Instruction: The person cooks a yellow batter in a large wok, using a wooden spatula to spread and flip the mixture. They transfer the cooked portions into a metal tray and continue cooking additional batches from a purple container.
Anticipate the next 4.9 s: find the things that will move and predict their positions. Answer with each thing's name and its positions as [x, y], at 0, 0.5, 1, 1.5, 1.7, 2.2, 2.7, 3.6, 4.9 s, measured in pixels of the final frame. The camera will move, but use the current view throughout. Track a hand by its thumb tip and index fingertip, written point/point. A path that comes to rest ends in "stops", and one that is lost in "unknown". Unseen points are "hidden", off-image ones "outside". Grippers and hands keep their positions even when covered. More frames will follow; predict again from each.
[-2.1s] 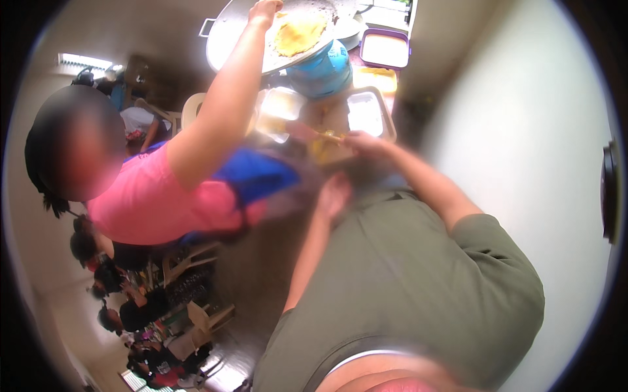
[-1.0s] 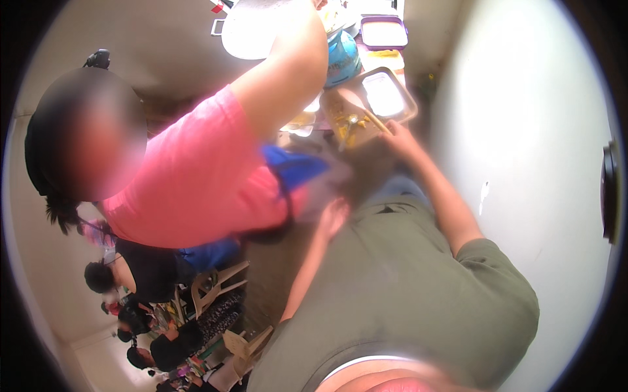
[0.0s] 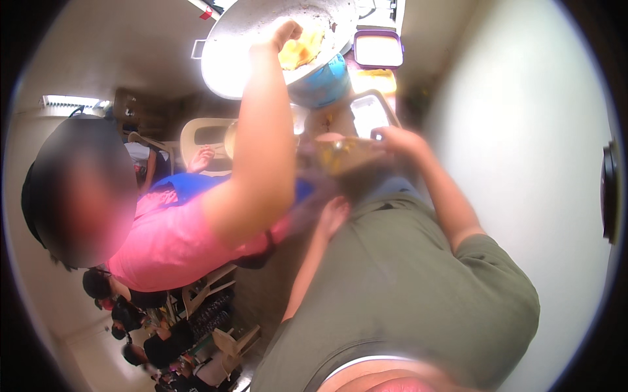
wooden spatula: [351, 140] [408, 76] outside [345, 15] [348, 20] outside [315, 26] [291, 9] [296, 25]
left hand: [336, 198]/[342, 197] [350, 170]/[356, 168] [354, 164]/[359, 162] [362, 166]/[368, 165] [359, 171]/[365, 171] [360, 172]/[366, 171] [355, 173]/[362, 172] [348, 176]/[354, 174] [356, 174]/[362, 172]
right hand: [374, 150]/[375, 142] [462, 81]/[448, 64] outside [357, 1]/outside [369, 5]/outside outside [327, 22]/[326, 12] [303, 6]/outside [304, 19]/[304, 13]

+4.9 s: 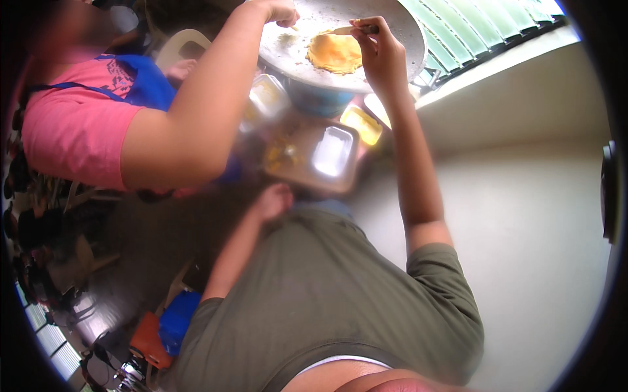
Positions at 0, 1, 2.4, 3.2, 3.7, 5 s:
wooden spatula: [345, 30] [363, 88] [354, 73] [344, 92] [342, 87] [346, 80]
yellow pancake: [336, 52] [336, 52] [336, 52] [320, 62] [311, 68] [321, 58]
left hand: [280, 185]/[287, 187] [263, 238]/[269, 241] [265, 237]/[271, 241] [260, 231]/[268, 235] [261, 231]/[268, 235] [263, 223]/[271, 227]
right hand: [357, 32]/[362, 27] [385, 71]/[391, 56] [373, 78]/[373, 69] [362, 111]/[374, 96] [357, 96]/[372, 84] [363, 99]/[377, 85]

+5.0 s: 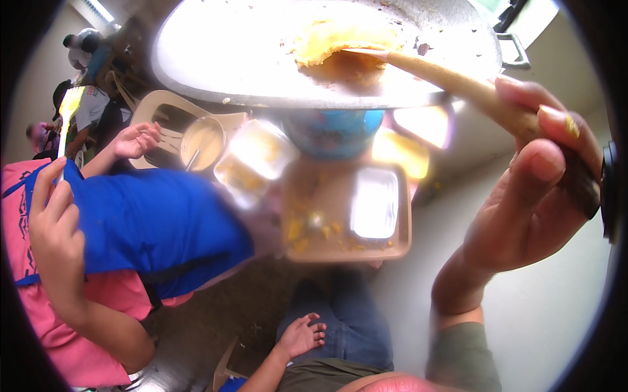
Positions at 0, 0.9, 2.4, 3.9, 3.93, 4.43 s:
wooden spatula: [453, 83] [442, 86] [556, 31] [375, 310] [371, 307] [354, 323]
yellow pancake: [339, 38] [331, 48] [345, 40] stops
left hand: [305, 317]/[317, 317] [304, 307]/[316, 307] [319, 271]/[323, 271] [274, 346]/[279, 346] [275, 347]/[280, 347] [279, 349]/[285, 348]
right hand: [550, 153]/[545, 92] [528, 162]/[530, 100] unknown

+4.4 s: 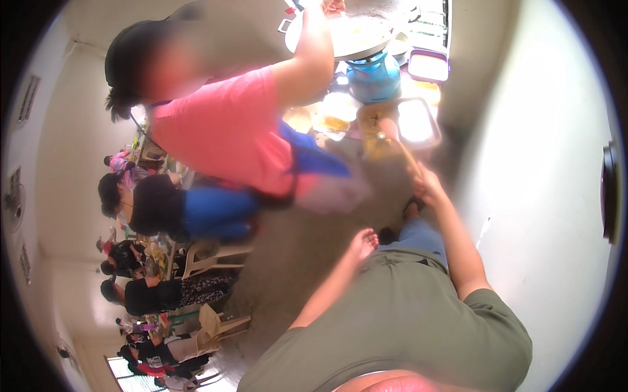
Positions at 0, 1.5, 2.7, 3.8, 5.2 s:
wooden spatula: [405, 154] [401, 11] [379, 30] [379, 31] [381, 1]
left hand: [368, 229]/[372, 230] [398, 171]/[399, 174] [376, 175]/[379, 176] stops
right hand: [419, 161]/[410, 169] [424, 6]/[426, 6] [394, 27]/[395, 26] [397, 27]/[397, 29] [385, 2]/[388, 1]

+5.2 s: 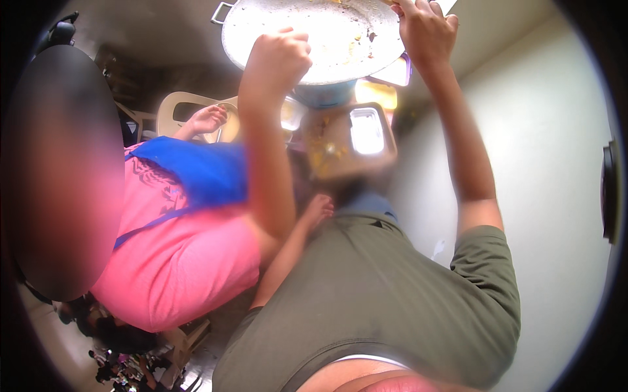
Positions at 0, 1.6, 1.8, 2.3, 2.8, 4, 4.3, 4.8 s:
wooden spatula: [391, 4] [346, 41] [343, 39] [349, 23] [364, 6] [374, 160] [355, 142] [351, 136]
yellow pancake: hidden [307, 38] [306, 37] [302, 20] outside [311, 41] stops
left hand: [328, 198]/[330, 198] [326, 200]/[328, 200] [327, 200]/[329, 200] [330, 200]/[332, 200] [328, 204]/[330, 204] [333, 196]/[335, 197] [339, 191]/[341, 191] [337, 189]/[338, 190]
right hand: [398, 8]/[401, 7] [373, 41]/[371, 42] [369, 39]/[363, 38] [378, 27]/[375, 26] [400, 14]/[392, 7] [385, 160]/[386, 163] [373, 151]/[377, 151] [373, 150]/[379, 148]

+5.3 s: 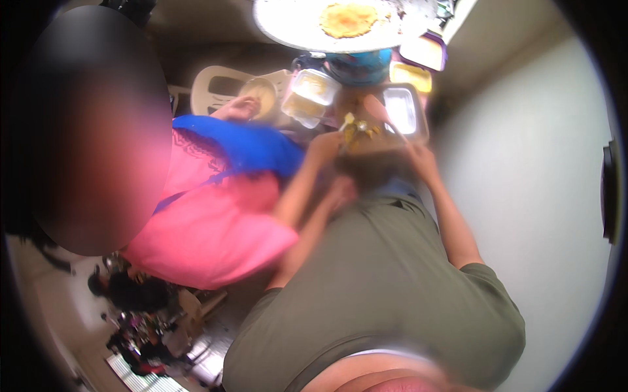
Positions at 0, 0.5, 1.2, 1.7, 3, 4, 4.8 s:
wooden spatula: [391, 126] [419, 155] [399, 129] [393, 135] [379, 127] [388, 132] [388, 132]
left hand: [350, 179]/[352, 180] [342, 189]/[344, 190] [339, 186]/[342, 186] [370, 180]/[368, 178] [361, 190]/[359, 195] [238, 365]/[221, 348] [233, 343]/[223, 320]
right hand: [408, 146]/[412, 151] [419, 190]/[424, 187] [397, 162]/[400, 162] [409, 162]/[410, 159] [389, 151]/[392, 148] [272, 279]/[277, 277] [269, 258]/[272, 252]

